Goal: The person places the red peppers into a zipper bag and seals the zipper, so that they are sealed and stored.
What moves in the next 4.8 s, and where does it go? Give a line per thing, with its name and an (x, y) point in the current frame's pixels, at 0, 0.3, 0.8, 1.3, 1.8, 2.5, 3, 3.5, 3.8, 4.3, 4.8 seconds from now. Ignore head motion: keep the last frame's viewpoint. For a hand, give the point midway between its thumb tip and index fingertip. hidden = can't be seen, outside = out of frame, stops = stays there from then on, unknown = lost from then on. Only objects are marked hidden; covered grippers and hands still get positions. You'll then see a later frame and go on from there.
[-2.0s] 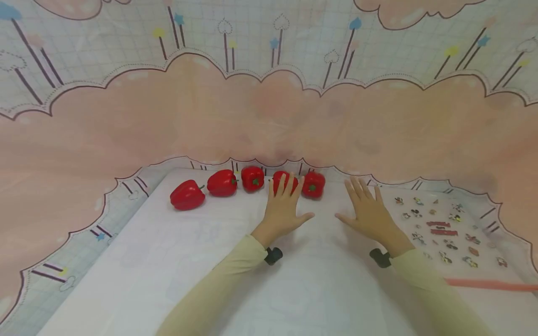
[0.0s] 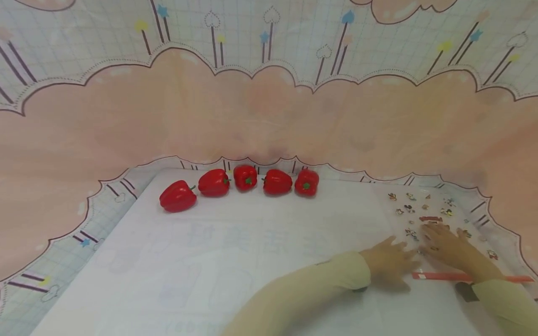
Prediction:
clear printed zipper bag with pink zipper: (437, 231) (434, 230) (424, 228) (419, 231) (416, 230) (408, 231) (407, 230) (397, 234) (388, 232) (377, 227) (375, 227)
left hand: (412, 277) (403, 278) (379, 263) (366, 254) (380, 248) (367, 228) (367, 222) (348, 215) (344, 212) (339, 210) (332, 229)
right hand: (412, 239) (406, 240) (388, 245) (382, 255) (387, 246) (388, 228) (394, 239) (376, 238) (367, 224) (356, 215) (358, 213)

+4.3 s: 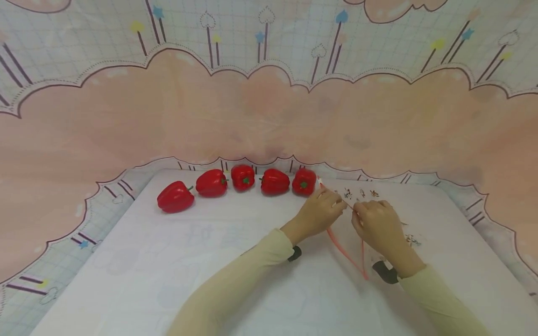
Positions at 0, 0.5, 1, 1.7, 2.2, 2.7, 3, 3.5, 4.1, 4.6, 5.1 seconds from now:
clear printed zipper bag with pink zipper: (372, 224) (371, 224) (365, 226) (364, 230) (366, 236) (367, 232) (368, 233) (370, 236) (379, 236) stops
left hand: (336, 209) (329, 227) (320, 229) (323, 228) (323, 231) (330, 252) (323, 256) (328, 253) (313, 215) (296, 181) (295, 171)
right hand: (352, 213) (355, 211) (363, 214) (358, 216) (364, 228) (365, 221) (377, 223) (368, 222) (375, 220) stops

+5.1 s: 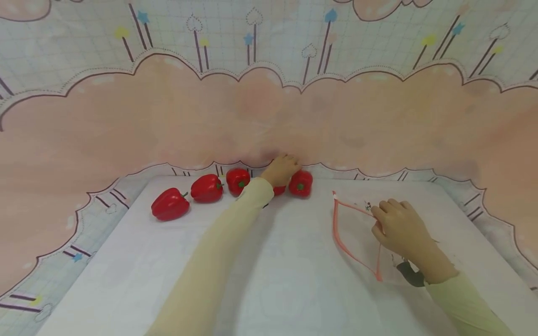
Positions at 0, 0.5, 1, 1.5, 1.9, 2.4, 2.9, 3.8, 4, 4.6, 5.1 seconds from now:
red bell pepper: (301, 184) (301, 184) (304, 186) (306, 187) (306, 187) (307, 189) (306, 192) (309, 194) (315, 200) (339, 225) (355, 235)
left hand: (291, 173) (292, 175) (295, 181) (297, 183) (298, 184) (300, 187) (298, 190) (298, 194) (302, 199) (325, 222) (341, 229)

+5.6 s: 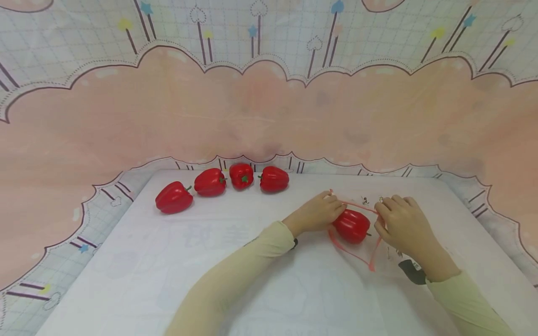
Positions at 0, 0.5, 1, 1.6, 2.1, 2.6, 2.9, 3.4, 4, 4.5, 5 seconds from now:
red bell pepper: (274, 179) (274, 179) (274, 179) (275, 179) (274, 179) (275, 180) (276, 181) (277, 184) (281, 186) (301, 199) (321, 213)
left hand: (335, 216) (328, 214) (295, 194) (268, 178) (266, 175) (266, 177) (267, 179) (268, 184) (273, 187) (291, 199) (311, 211)

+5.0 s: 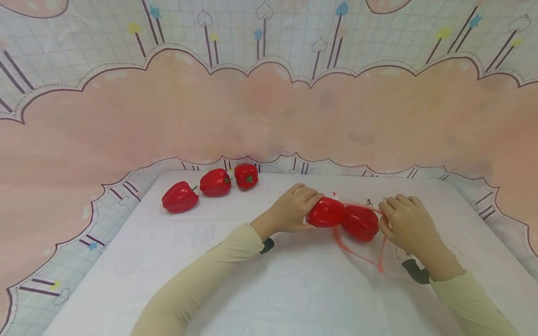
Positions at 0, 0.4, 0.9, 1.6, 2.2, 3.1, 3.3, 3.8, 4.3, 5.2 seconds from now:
red bell pepper: (360, 223) (363, 223) (372, 226) (380, 229) (382, 231) hidden hidden hidden hidden hidden
red bell pepper: (325, 213) (332, 213) (342, 217) (352, 223) (355, 228) (361, 226) stops
left hand: (315, 212) (322, 213) (333, 216) (344, 223) (342, 226) (343, 215) (342, 214) (338, 213) (322, 203) (248, 169)

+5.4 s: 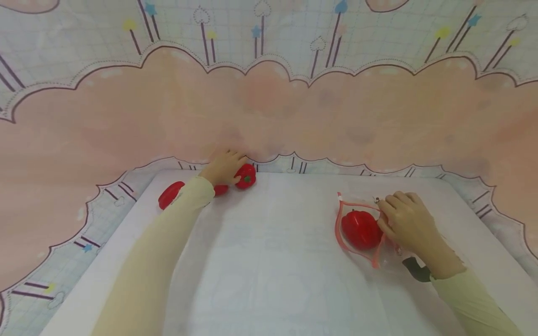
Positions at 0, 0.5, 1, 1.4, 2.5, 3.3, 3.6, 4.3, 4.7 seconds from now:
red bell pepper: (245, 176) (245, 176) (249, 176) (252, 177) (259, 183) (265, 185) (266, 185) (273, 187) (281, 194)
left hand: (239, 171) (233, 171) (236, 173) (239, 175) (248, 181) (254, 182) (256, 184) (261, 186) (269, 193)

